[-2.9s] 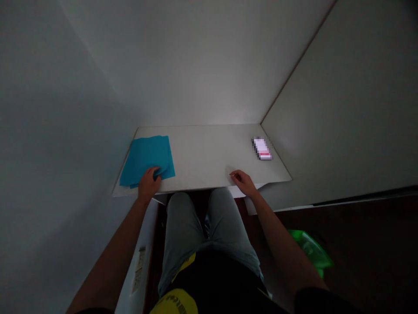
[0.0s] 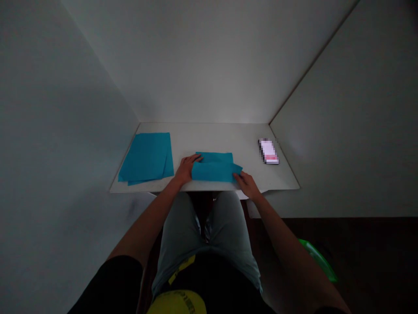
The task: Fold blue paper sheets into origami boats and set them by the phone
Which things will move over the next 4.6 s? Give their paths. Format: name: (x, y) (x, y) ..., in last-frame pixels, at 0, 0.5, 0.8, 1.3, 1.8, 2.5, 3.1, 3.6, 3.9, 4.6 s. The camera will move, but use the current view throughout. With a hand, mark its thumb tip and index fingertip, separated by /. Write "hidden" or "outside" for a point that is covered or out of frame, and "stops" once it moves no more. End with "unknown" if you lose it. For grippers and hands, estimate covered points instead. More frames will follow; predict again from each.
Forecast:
blue paper sheet: (215, 168) (213, 166) (213, 167) (216, 176) (219, 171) (215, 175) (211, 171) (220, 159) (215, 173) (217, 166)
left hand: (200, 170)/(204, 160) (202, 168)/(199, 154) (203, 172)/(204, 160) (203, 195)/(204, 172) (202, 169)/(198, 176) (201, 171)/(203, 161) (200, 169)/(193, 154) (201, 162)/(206, 159) (195, 179)/(202, 175) (214, 175)/(214, 167)
right hand: (233, 174)/(233, 180) (224, 164)/(226, 153) (219, 173)/(218, 162) (229, 193)/(227, 171) (238, 169)/(237, 174) (227, 174)/(226, 163) (226, 174)/(224, 165) (235, 159)/(232, 157) (232, 183)/(227, 179) (222, 173)/(222, 170)

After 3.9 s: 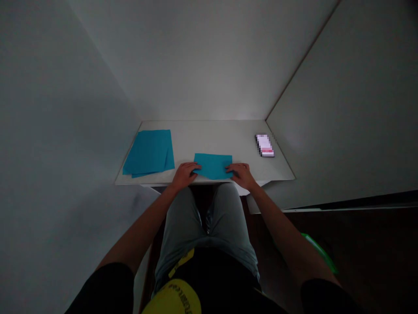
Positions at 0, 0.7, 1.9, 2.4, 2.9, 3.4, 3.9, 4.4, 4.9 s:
left hand: (195, 173)/(201, 169) (213, 168)/(212, 161) (202, 167)/(208, 163) (200, 166)/(207, 164) (201, 170)/(207, 164) (207, 174)/(208, 163) (207, 176)/(207, 162) (205, 171)/(205, 169) (198, 162)/(200, 162)
right hand: (231, 175)/(226, 172) (221, 166)/(220, 163) (221, 165)/(220, 158) (220, 166)/(219, 157) (220, 165)/(220, 156) (220, 166)/(219, 158) (220, 165)/(222, 156) (217, 167)/(222, 156) (221, 162)/(222, 160)

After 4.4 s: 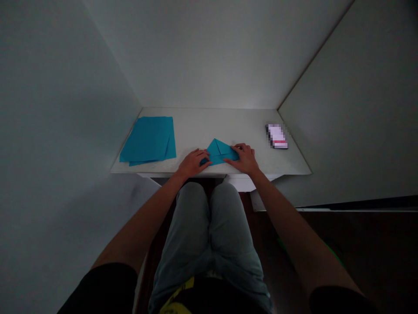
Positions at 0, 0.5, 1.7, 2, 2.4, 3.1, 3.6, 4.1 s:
left hand: (210, 163)/(210, 161) (203, 152)/(204, 153) (210, 165)/(214, 156) stops
right hand: (224, 158)/(229, 147) (228, 153)/(228, 152) (227, 158)/(223, 154) (229, 155)/(227, 150) stops

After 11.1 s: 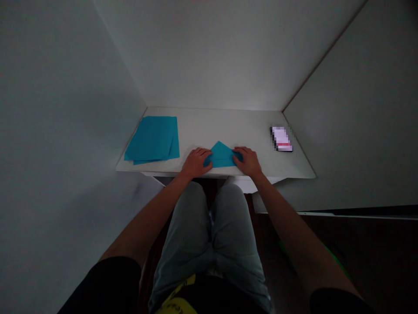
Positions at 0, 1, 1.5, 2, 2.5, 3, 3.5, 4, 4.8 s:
left hand: (211, 162)/(213, 154) (212, 162)/(205, 153) (207, 157)/(207, 148) (197, 154)/(206, 149) (201, 151)/(205, 149) (200, 153)/(203, 155) (204, 153)/(205, 147) (204, 149)/(198, 143) (200, 154)/(205, 148)
right hand: (234, 157)/(231, 151) (234, 156)/(236, 148) (237, 153)/(236, 150) (240, 153)/(235, 151) (239, 155)/(235, 153) (236, 159)/(236, 159) (236, 157)/(234, 153) (233, 156)/(237, 145) (237, 159)/(236, 153)

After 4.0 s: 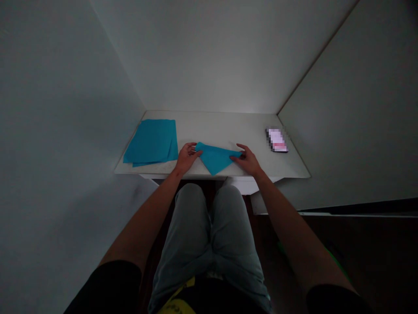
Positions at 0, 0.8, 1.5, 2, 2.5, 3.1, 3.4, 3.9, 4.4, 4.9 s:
blue paper sheet: (215, 159) (217, 159) (218, 147) stops
left hand: (202, 151)/(197, 146) (198, 156)/(203, 150) stops
right hand: (230, 157)/(234, 146) (234, 160)/(233, 154) (236, 155)/(235, 153) (234, 154)/(234, 150) (236, 151)/(237, 153) stops

